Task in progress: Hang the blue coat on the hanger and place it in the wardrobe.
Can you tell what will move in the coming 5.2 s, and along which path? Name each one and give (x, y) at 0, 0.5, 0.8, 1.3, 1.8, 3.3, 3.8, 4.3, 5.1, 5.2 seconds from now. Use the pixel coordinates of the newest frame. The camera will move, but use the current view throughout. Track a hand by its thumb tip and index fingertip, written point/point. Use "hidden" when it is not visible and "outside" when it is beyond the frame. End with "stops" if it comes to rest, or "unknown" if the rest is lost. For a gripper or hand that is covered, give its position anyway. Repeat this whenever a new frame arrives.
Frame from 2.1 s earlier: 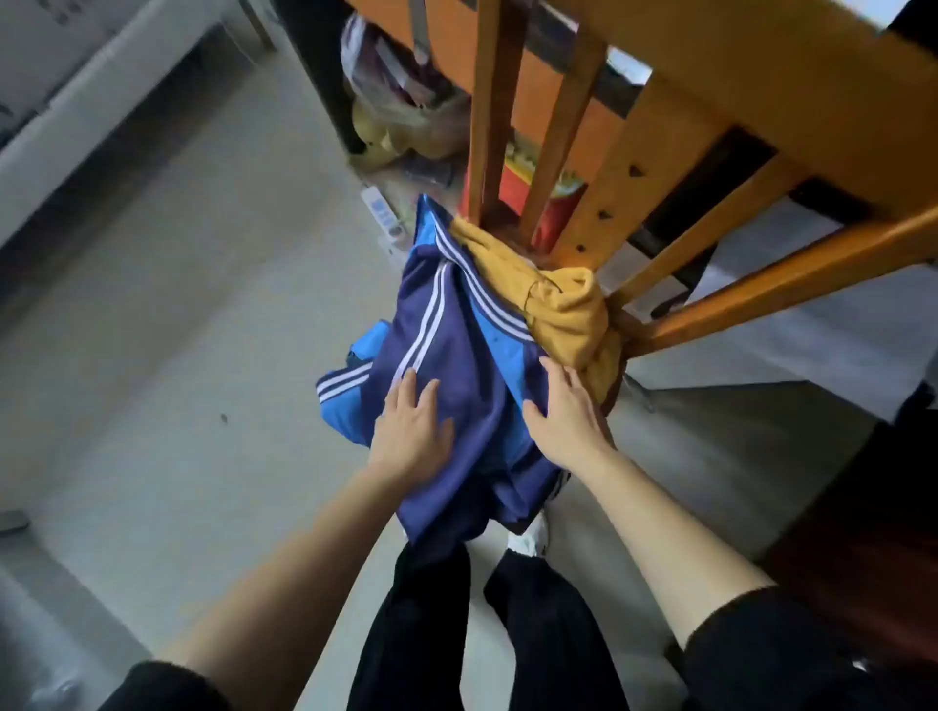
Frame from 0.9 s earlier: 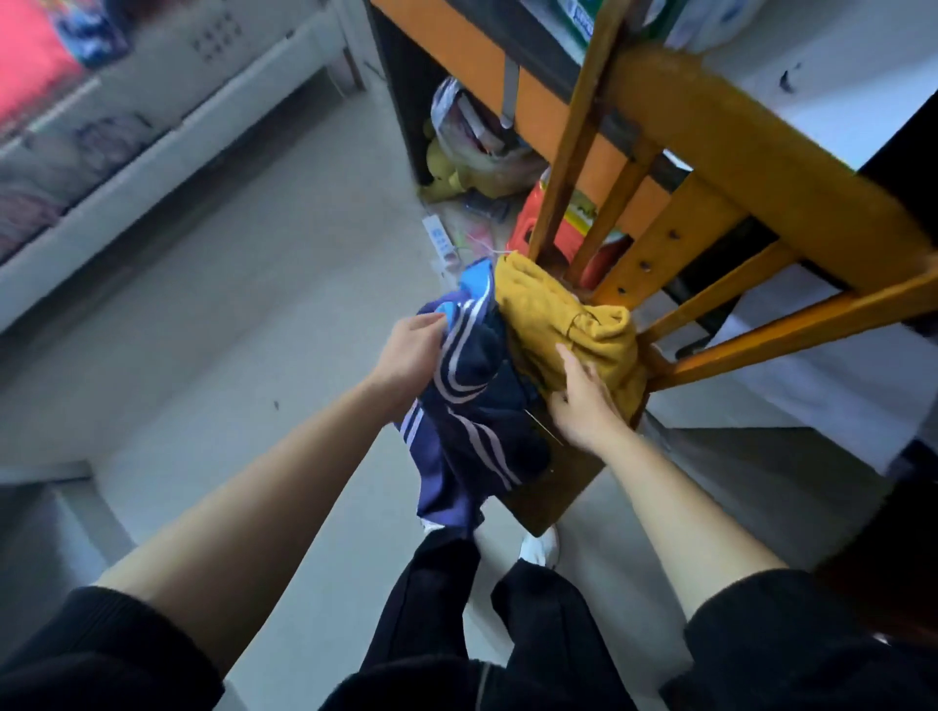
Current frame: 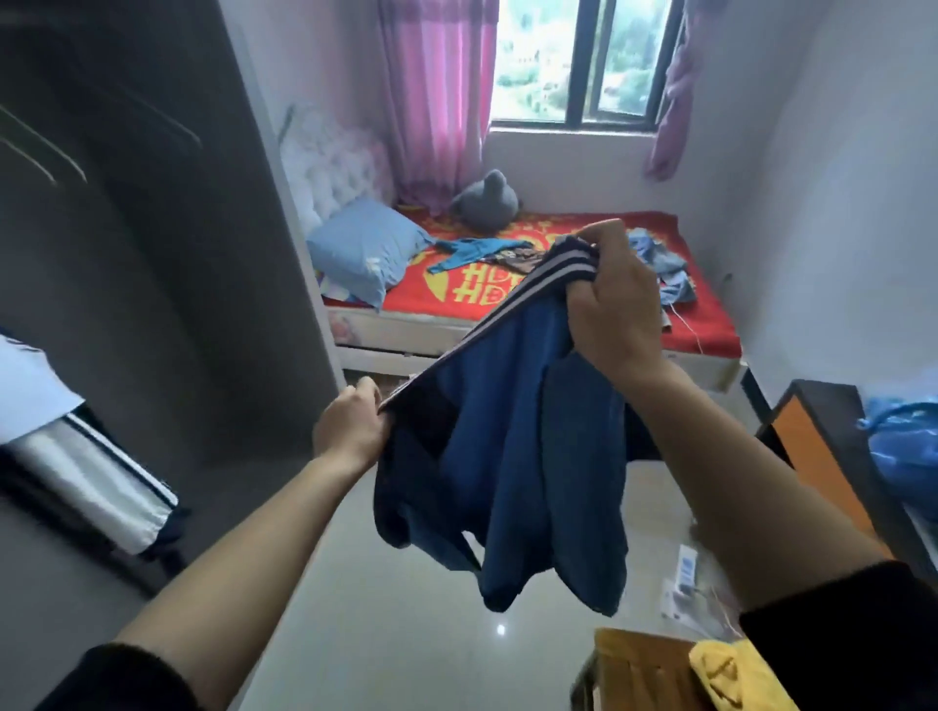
blue coat with white stripes: (513, 440) (285, 411) (205, 370) (170, 293) (96, 273) (163, 341) (194, 291) (212, 281) (168, 284) (181, 290)
blue wire hanger: hidden outside outside outside outside (231, 296) (217, 272) (238, 245) (179, 220) (174, 240)
left hand: (386, 400)/(375, 408) (205, 312)/(203, 319) (129, 281)/(114, 300) (18, 185)/(29, 205) outside/(8, 214) (124, 259)/(129, 261) (171, 227)/(147, 203) (158, 200)/(154, 188) (103, 180)/(94, 176) (98, 206)/(91, 193)
right hand: (587, 284)/(577, 249) (338, 254)/(336, 218) (253, 217)/(250, 207) (191, 253)/(193, 256) outside (231, 258)/(226, 263) (203, 223)/(204, 237) (223, 201)/(231, 186) (271, 287)/(267, 291) (290, 268)/(286, 277)

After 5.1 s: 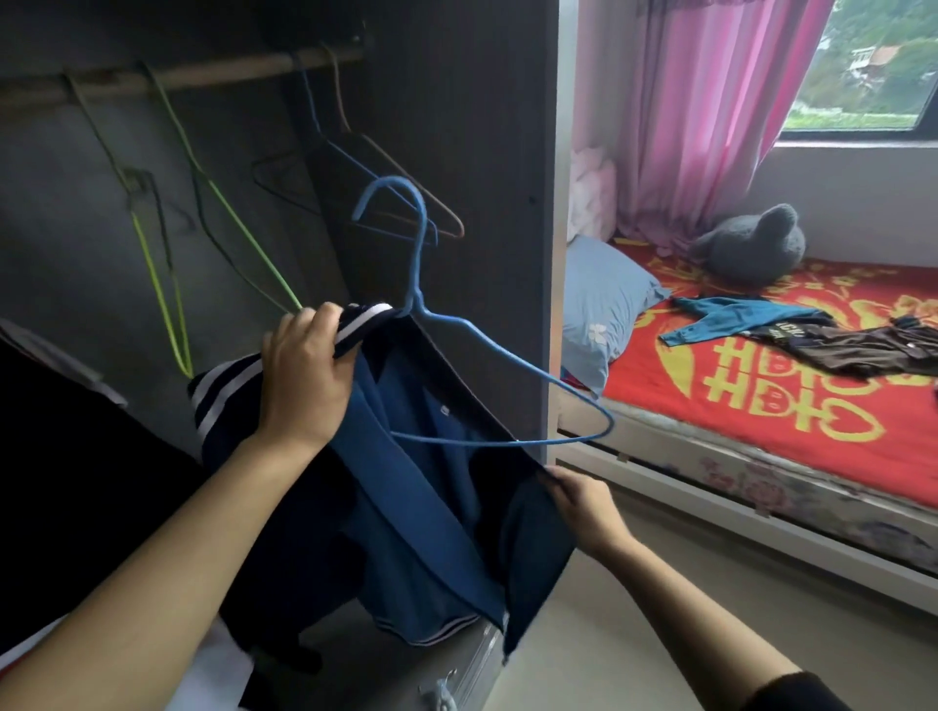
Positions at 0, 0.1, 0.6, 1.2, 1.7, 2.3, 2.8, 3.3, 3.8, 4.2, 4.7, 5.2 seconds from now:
blue coat with white stripes: (403, 484) (419, 491) (493, 522) (496, 523) (486, 502) (454, 496) (475, 460) (493, 406) (394, 332) (318, 365) stops
blue wire hanger: (432, 367) (418, 389) (479, 411) (492, 399) (429, 368) (406, 346) (406, 284) (411, 219) (269, 91) (216, 133) (216, 133) hidden
left hand: (349, 335)/(338, 331) (335, 367)/(328, 350) (403, 431)/(402, 403) (458, 411)/(436, 426) (395, 375)/(387, 404) (377, 347)/(366, 362) (371, 310)/(354, 290) (319, 261)/(315, 241) (106, 169)/(13, 74) (120, 189)/(17, 89) (317, 335)/(286, 297) (581, 539)/(570, 485)
right hand: (542, 480)/(532, 479) (577, 452)/(569, 467) (560, 349)/(556, 376) (605, 350)/(590, 336) (564, 461)/(582, 391) (553, 385)/(550, 359) (554, 329)/(566, 339) (527, 281)/(539, 293) (371, 146)/(386, 177) (338, 232)/(345, 239) (433, 348)/(444, 323) (704, 604)/(748, 555)

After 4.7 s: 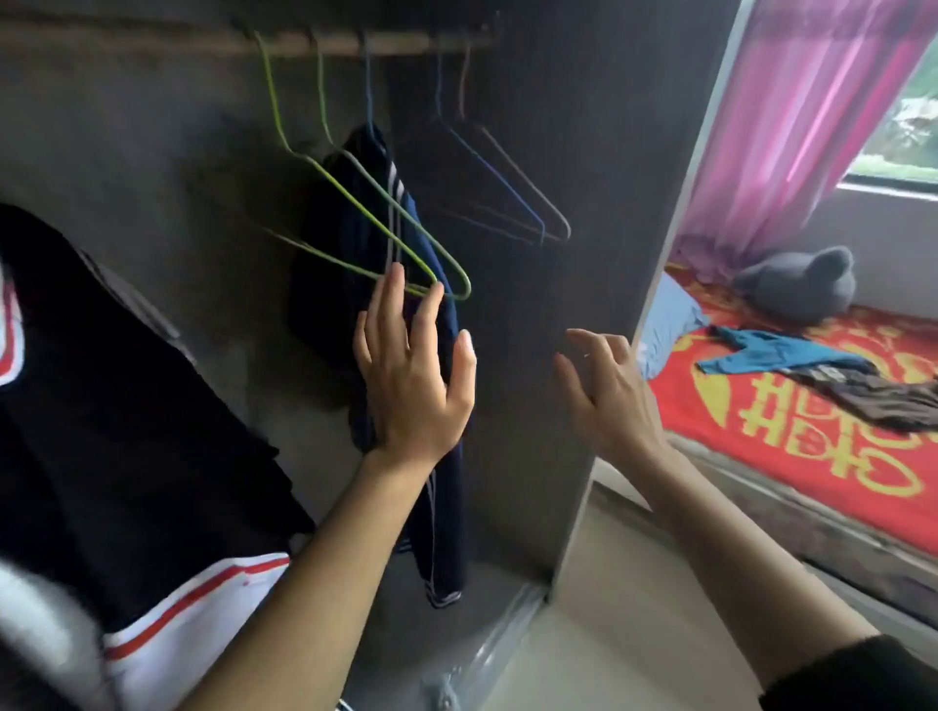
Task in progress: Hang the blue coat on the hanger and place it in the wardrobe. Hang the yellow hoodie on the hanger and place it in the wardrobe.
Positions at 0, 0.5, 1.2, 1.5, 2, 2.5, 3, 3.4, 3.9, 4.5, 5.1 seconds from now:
yellow hoodie: hidden hidden hidden hidden hidden hidden hidden hidden hidden outside (616, 519)
left hand: (463, 332)/(437, 290) (701, 582)/(681, 522) unknown
right hand: (560, 361)/(568, 337) (831, 674)/(876, 628) unknown

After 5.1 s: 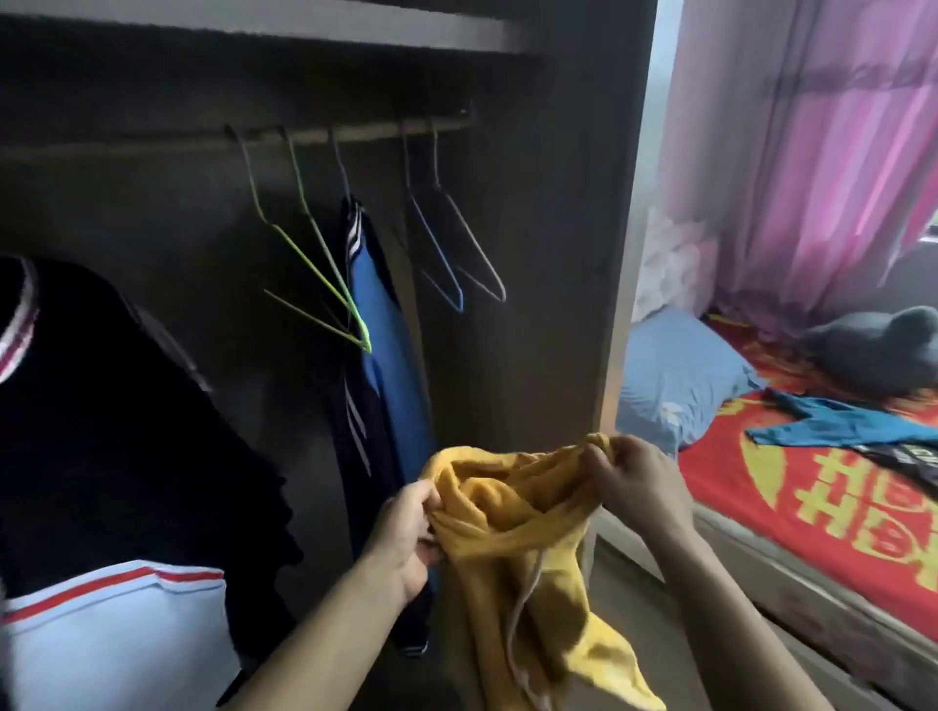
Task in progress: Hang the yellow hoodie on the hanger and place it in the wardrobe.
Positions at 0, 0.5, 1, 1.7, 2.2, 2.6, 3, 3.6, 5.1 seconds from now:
yellow hoodie: (516, 557) (393, 526) (297, 558) (298, 559) (340, 596) (328, 600) (328, 601) (340, 626) (422, 554)
lime green wire hanger: (300, 279) (300, 279) (282, 264) (279, 314) (432, 538) (458, 599) (421, 619) (463, 619) (503, 477)
left hand: (440, 505)/(444, 502) (330, 453)/(336, 454) (204, 478)/(217, 478) (251, 442)/(258, 445) (292, 465)/(284, 461) (287, 472)/(273, 467) (305, 482)/(292, 472) (296, 485)/(282, 475) (525, 448)/(469, 437)
right hand: (592, 441)/(598, 450) (327, 250)/(347, 229) (344, 330)/(344, 326) (401, 424)/(388, 442) (460, 551)/(451, 563) (490, 604)/(477, 624) (444, 595)/(430, 614) (507, 607)/(487, 619) (520, 461)/(508, 475)

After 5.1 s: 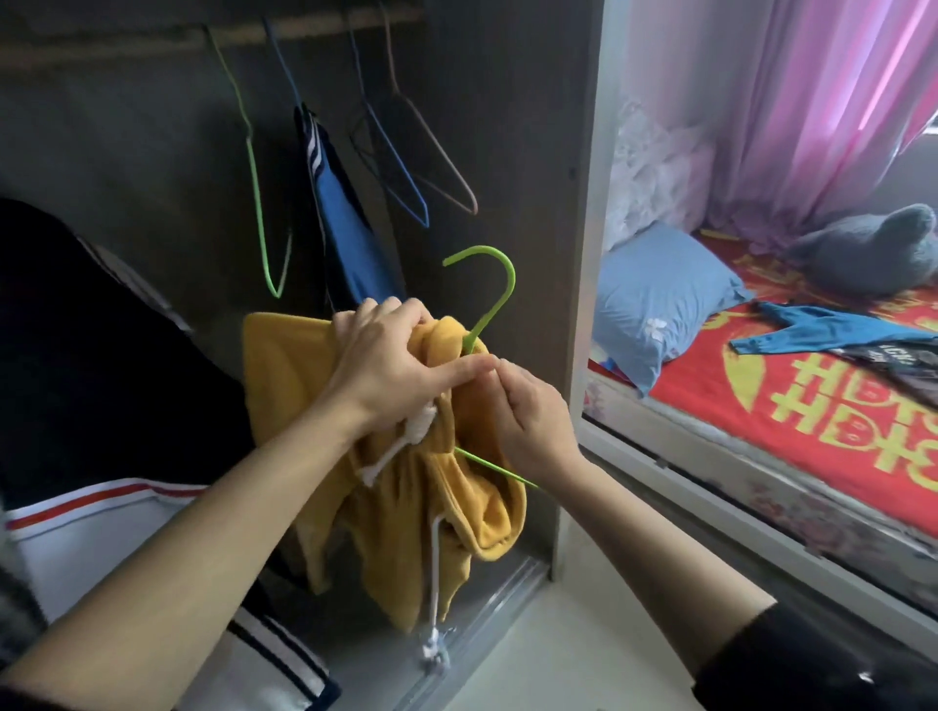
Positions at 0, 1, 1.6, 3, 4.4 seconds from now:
yellow hoodie: (388, 454) (415, 503) (456, 527) (447, 524) (143, 365)
lime green wire hanger: (466, 384) (387, 409) (426, 408) (438, 389) (28, 33)
left hand: (484, 354)/(430, 348) (374, 385)/(368, 375) (440, 427)/(438, 401) (430, 356)/(439, 360) (97, 339)/(68, 304)
right hand: (483, 369)/(476, 385) (559, 437)/(563, 429) (492, 355)/(508, 345) (489, 394)/(507, 392) (57, 101)/(75, 98)

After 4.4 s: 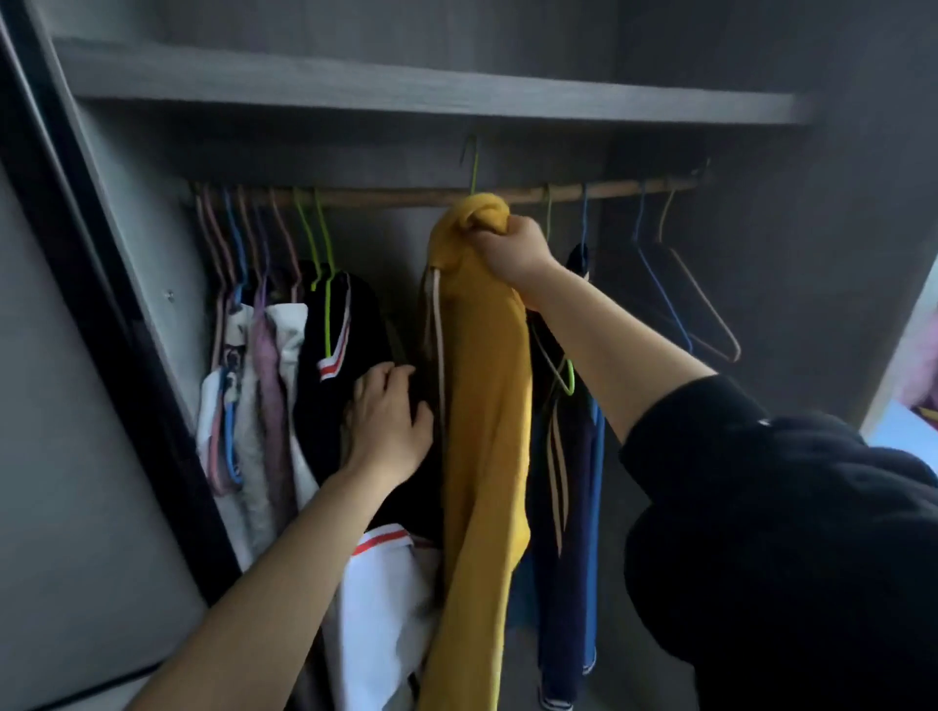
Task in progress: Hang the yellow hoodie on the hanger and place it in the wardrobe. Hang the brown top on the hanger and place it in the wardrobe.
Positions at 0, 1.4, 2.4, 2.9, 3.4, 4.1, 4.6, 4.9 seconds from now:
yellow hoodie: (476, 440) (692, 668) hidden hidden hidden hidden hidden hidden
left hand: (422, 402)/(407, 369) outside outside outside outside outside stops
right hand: (469, 232)/(476, 231) outside outside outside outside outside outside outside

